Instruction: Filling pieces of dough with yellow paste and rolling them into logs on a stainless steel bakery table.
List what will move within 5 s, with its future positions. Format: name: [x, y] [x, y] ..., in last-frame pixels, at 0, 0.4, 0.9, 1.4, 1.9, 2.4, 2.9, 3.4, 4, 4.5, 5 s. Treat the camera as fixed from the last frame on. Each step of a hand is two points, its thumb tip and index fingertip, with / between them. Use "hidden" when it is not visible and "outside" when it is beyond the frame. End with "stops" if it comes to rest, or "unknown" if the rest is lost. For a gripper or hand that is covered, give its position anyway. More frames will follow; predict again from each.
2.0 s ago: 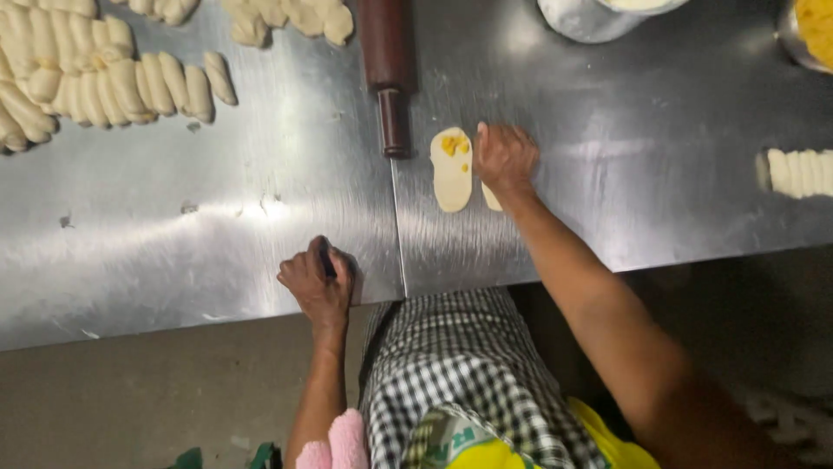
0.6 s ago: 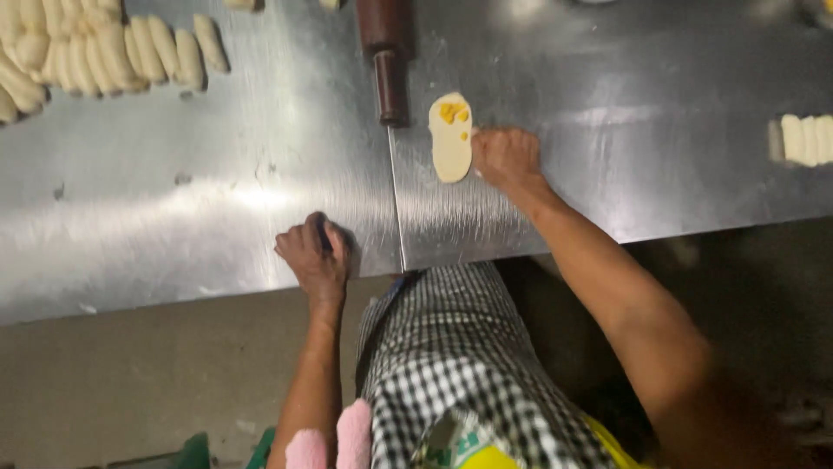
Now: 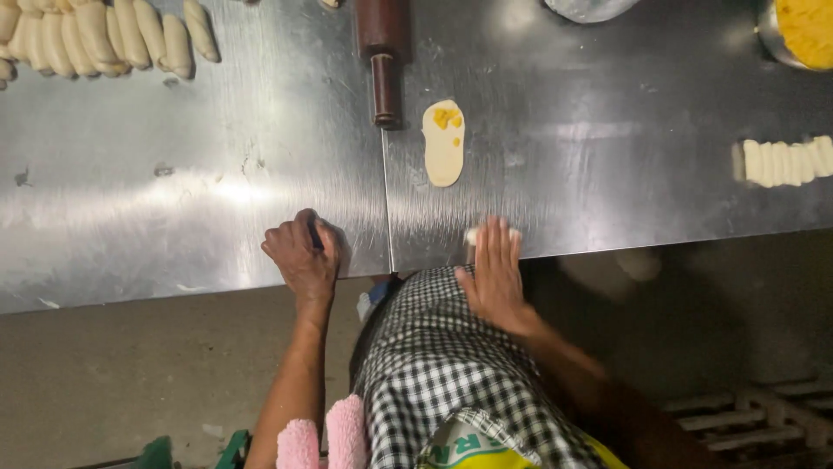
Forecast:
filled dough piece: [493, 237] [502, 203] [763, 227] outside stops
filled dough piece: [444, 143] [444, 143] [444, 143] [471, 207] [480, 211] [491, 219] [478, 221] [491, 209] [506, 211] [536, 216] [536, 204]
left hand: [320, 222]/[309, 213] [319, 240]/[311, 229] [302, 273]/[294, 263] [450, 215]/[466, 183] [476, 178]/[479, 173] [478, 238]/[485, 222] [473, 218]/[468, 207] [495, 209]/[485, 201] [496, 237]/[504, 214] [351, 276]/[336, 265] [347, 272]/[338, 265]
right hand: [460, 273]/[486, 229] [467, 192]/[502, 150] [742, 234]/[763, 231] [587, 197]/[577, 187] [506, 175]/[498, 169] [525, 230]/[509, 223] [486, 212]/[497, 205] [501, 208]/[506, 196] [533, 221]/[523, 203] [540, 155]/[549, 151] [529, 162]/[535, 181]

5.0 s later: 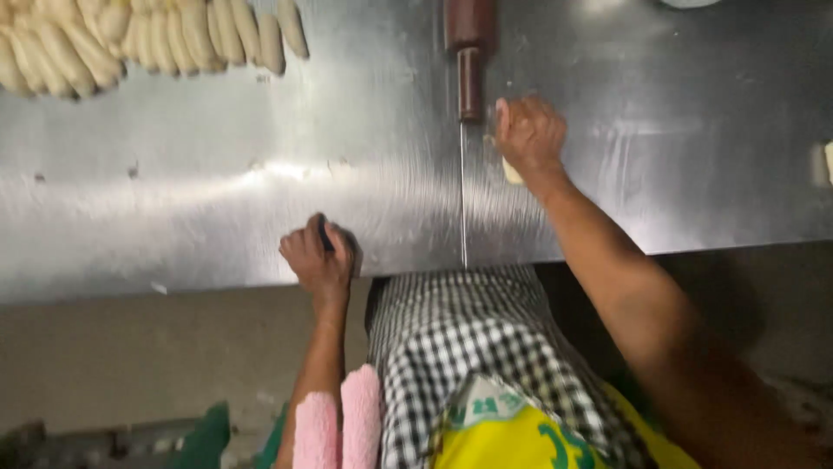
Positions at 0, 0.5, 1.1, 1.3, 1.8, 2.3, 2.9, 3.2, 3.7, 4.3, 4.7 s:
filled dough piece: [515, 167] [513, 176] [510, 186] [510, 189] [507, 199] [515, 226] [772, 202] hidden hidden hidden hidden
bunch of rolled dough logs: outside outside outside outside outside outside outside [818, 183] [789, 198] [791, 225] [723, 263]
left hand: [328, 230]/[319, 222] [322, 223]/[317, 216] [323, 210]/[317, 202] [326, 213]/[320, 203] [318, 231]/[311, 221] [312, 250]/[310, 239] [553, 221]/[552, 211] [673, 203]/[655, 181] [712, 213]/[702, 154] [780, 218]/[785, 189] [681, 277]/[706, 261]
right hand: [503, 122]/[513, 143] [503, 126]/[515, 152] [507, 123]/[512, 148] [511, 119]/[522, 145] [481, 192]/[518, 153] [483, 247]/[500, 208] [765, 214]/[792, 204] [821, 184]/[832, 147] [774, 207]/[781, 175] [761, 219]/[776, 184] [705, 234]/[698, 204]

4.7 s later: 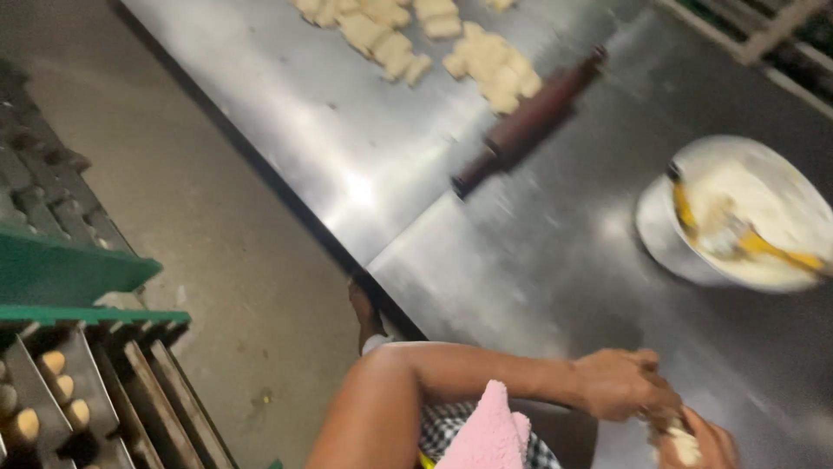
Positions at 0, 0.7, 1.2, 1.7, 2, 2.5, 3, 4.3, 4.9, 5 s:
bunch of rolled dough logs: [677, 439] [277, 157] outside stops
left hand: [640, 413]/[669, 412] [297, 147]/[319, 134] [326, 218]/[328, 213] [477, 364]/[488, 364] outside outside outside outside outside outside
right hand: [669, 433]/[680, 405] [323, 172]/[334, 149] [519, 400]/[520, 393] outside/[483, 459] outside outside outside outside outside outside

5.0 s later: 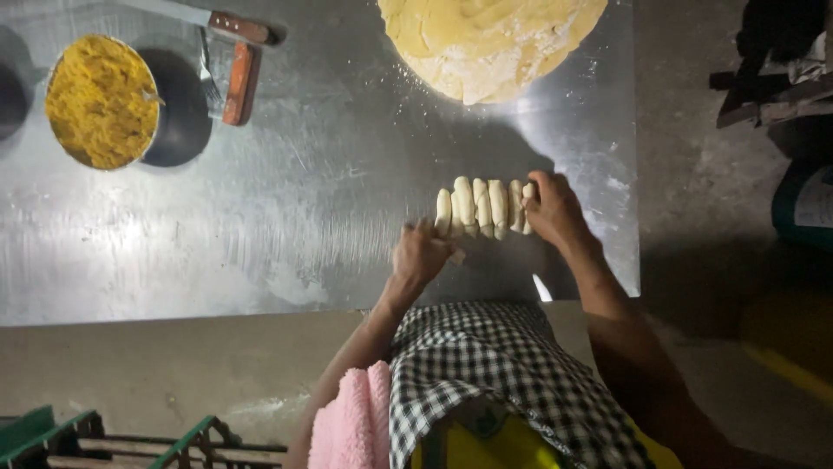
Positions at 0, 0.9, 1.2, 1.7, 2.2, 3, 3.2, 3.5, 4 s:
bunch of rolled dough logs: [483, 208] [472, 240] [386, 280] [51, 460] outside outside outside outside outside
left hand: [448, 249]/[428, 235] [458, 251]/[457, 218] [345, 308]/[344, 289] [47, 462]/[29, 454] outside outside outside outside outside
right hand: [525, 202]/[532, 175] [500, 228]/[490, 193] [423, 259]/[408, 239] [96, 429]/[54, 420] outside outside outside outside outside

